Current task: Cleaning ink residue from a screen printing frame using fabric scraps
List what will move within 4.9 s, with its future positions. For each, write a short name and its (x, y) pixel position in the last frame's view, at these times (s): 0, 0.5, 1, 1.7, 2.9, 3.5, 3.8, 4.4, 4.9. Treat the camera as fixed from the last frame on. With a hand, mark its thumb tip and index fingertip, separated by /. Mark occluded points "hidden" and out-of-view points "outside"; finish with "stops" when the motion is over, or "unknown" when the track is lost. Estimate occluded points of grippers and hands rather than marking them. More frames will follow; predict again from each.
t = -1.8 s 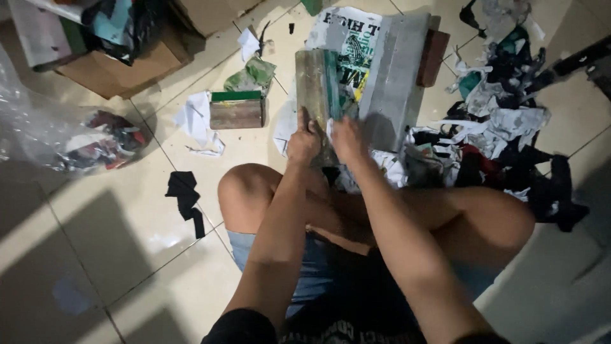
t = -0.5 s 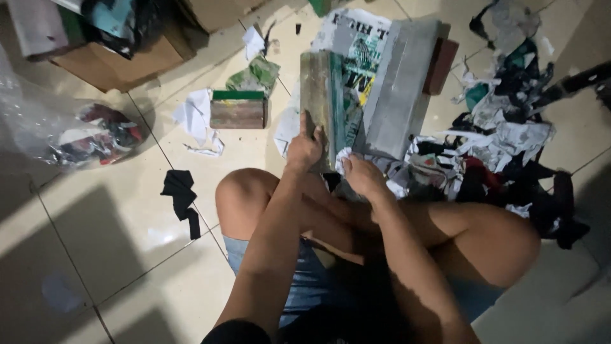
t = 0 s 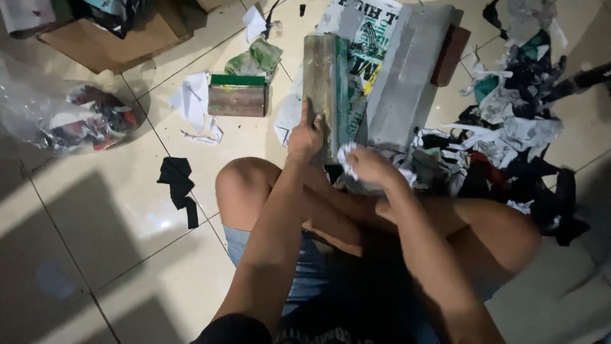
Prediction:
crumpled white fabric scrap: (347, 158) (380, 152) (344, 122) (346, 154) (344, 117) (370, 152) (346, 147) (372, 139) (370, 154)
left hand: (320, 117)/(305, 100) (321, 121)/(305, 105) (322, 121)/(311, 104) (321, 120)/(311, 104) (320, 118)/(312, 100) (323, 121)/(310, 103) (322, 121)/(310, 103) (320, 121)/(308, 104) (325, 133)/(308, 116)
right hand: (347, 155)/(348, 162) (381, 148)/(384, 148) (340, 130)/(339, 125) (343, 163)/(342, 158) (339, 126)/(338, 122) (371, 150)/(371, 142) (342, 163)/(339, 154) (368, 141)/(370, 131) (378, 142)/(376, 140)

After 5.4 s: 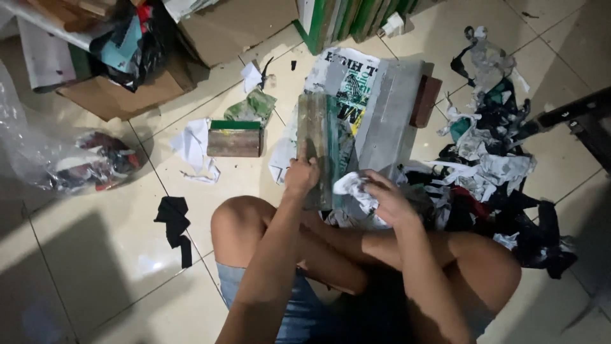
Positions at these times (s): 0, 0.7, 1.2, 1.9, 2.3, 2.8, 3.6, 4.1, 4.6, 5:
crumpled white fabric scrap: (354, 188) (333, 189) (331, 188) (330, 144) (331, 193) (337, 124) (323, 117) (325, 137) (326, 120) (328, 123)
left hand: (313, 163)/(308, 160) (318, 163)/(308, 148) (312, 163)/(305, 144) (313, 158)/(307, 147) (313, 156)/(307, 144) (315, 158)/(310, 147) (307, 139)/(303, 128) (309, 141)/(305, 129) stops
right hand: (363, 184)/(363, 171) (335, 193)/(330, 185) (332, 196)/(329, 182) (331, 143)/(330, 144) (332, 193)/(331, 188) (343, 126)/(337, 122) (326, 127)/(318, 128) (329, 141)/(322, 143) (331, 123)/(325, 123) (334, 130)/(327, 125)

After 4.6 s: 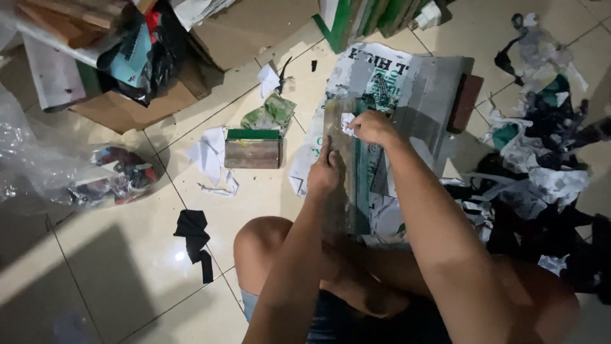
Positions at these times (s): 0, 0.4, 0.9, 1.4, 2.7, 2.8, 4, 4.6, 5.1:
crumpled white fabric scrap: (348, 123) (351, 127) (348, 131) (350, 108) (364, 134) (360, 128) (373, 180) (357, 160) (352, 166)
left hand: (331, 154)/(327, 137) (332, 154)/(327, 138) (332, 154)/(326, 137) (338, 155)/(326, 136) (334, 173)/(322, 151) (333, 169)/(322, 150) (332, 179)/(326, 162) (332, 171)/(327, 150) (331, 165)/(327, 150)
right hand: (355, 127)/(348, 127) (357, 134)/(349, 128) (351, 133)/(352, 133) (353, 111)/(351, 108) (364, 133)/(362, 129) (360, 130)/(360, 126) (377, 174)/(384, 179) (359, 160)/(360, 154) (356, 167)/(350, 163)

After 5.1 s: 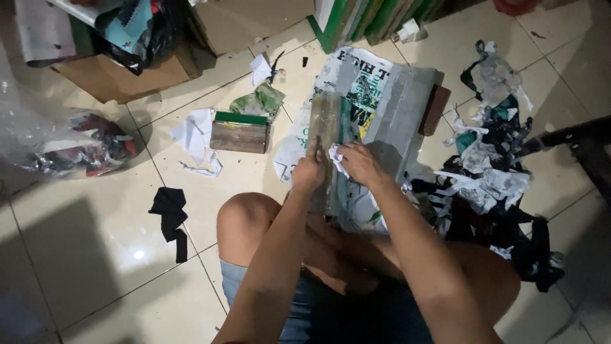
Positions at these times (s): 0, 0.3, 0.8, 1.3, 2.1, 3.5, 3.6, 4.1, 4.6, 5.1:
long wooden squeegee with green blade: (328, 153) (328, 151) (329, 150) (327, 151) (328, 149) (323, 149) (324, 151) (330, 153) (327, 142) (326, 138)
crumpled white fabric scrap: (337, 158) (333, 151) (334, 157) (346, 131) (335, 140) (331, 189) (342, 185) (356, 175) (331, 159) (329, 190)
left hand: (319, 153)/(315, 139) (316, 151)/(313, 138) (316, 150)/(313, 137) (316, 151)/(310, 137) (321, 150)/(314, 137) (313, 150)/(307, 137) (312, 154)/(306, 139) (320, 169)/(313, 154) (316, 157)/(309, 143) (316, 156)/(310, 141)
right hand: (341, 159)/(335, 155) (336, 158)/(332, 156) (335, 158)/(331, 143) (350, 133)/(346, 129) (340, 138)/(336, 131) (336, 188)/(332, 182) (347, 182)/(344, 175) (367, 175)/(364, 172) (334, 155)/(330, 150) (332, 191)/(329, 197)

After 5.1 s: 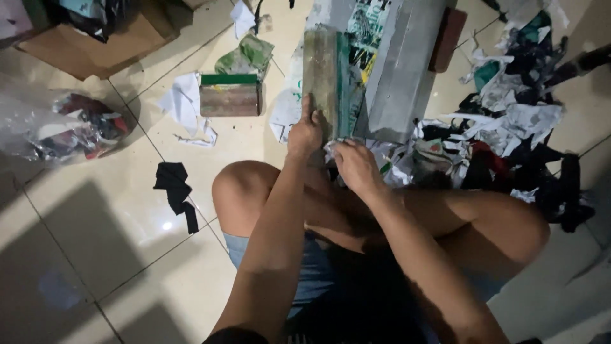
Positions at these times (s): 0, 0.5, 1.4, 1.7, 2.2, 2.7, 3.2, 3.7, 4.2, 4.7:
crumpled white fabric scrap: (333, 148) (330, 150) (363, 119) (339, 99) (331, 135) (345, 169) (358, 139) (338, 140) (336, 146) (357, 135)
right hand: (336, 149)/(334, 156) (333, 155)/(331, 154) (375, 119)/(373, 107) (343, 94)/(340, 92) (334, 134)/(333, 129) (350, 165)/(339, 171) (369, 139)/(373, 131) (342, 139)/(343, 130) (340, 157)/(336, 147) (368, 132)/(362, 123)

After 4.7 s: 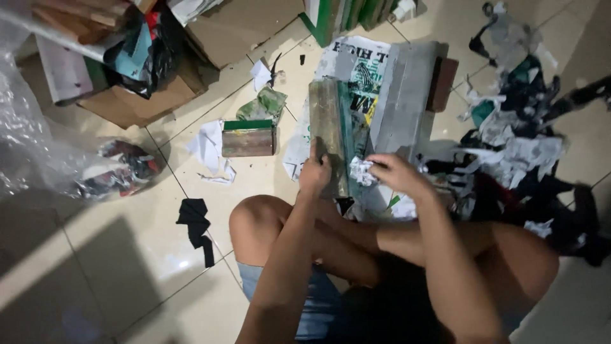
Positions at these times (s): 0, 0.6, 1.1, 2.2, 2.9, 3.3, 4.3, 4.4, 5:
crumpled white fabric scrap: (362, 171) (339, 180) (339, 183) (336, 157) (343, 190) (346, 195) (365, 178) (363, 178) (351, 176)
right hand: (372, 168)/(367, 160) (342, 185)/(339, 183) (343, 188)/(338, 183) (340, 161)/(344, 148) (343, 199)/(340, 193) (351, 208)/(346, 199) (379, 173)/(377, 167) (375, 173)/(375, 167) (355, 182)/(355, 175)

